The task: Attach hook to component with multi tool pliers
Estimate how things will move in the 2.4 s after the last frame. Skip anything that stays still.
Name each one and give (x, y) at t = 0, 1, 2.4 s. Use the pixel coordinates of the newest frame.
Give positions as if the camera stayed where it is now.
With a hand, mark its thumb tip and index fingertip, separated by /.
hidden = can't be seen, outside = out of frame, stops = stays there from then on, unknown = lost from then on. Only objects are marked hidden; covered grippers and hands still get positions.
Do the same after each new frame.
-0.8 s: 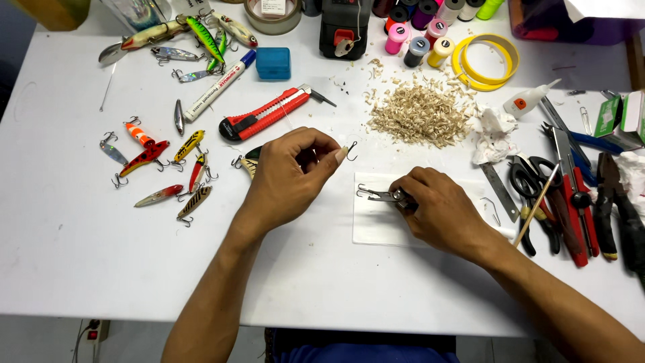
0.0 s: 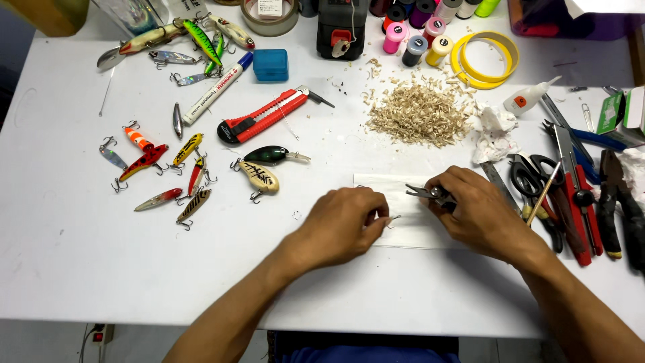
metal multi tool pliers: (431, 195) (470, 204) (462, 219)
small fishing hook: (392, 220) (425, 197) (418, 191)
left hand: (382, 219)/(382, 217) (418, 207)/(416, 190) (412, 203)/(410, 185)
right hand: (425, 203)/(429, 191) (431, 198)/(434, 196) (430, 218)/(431, 236)

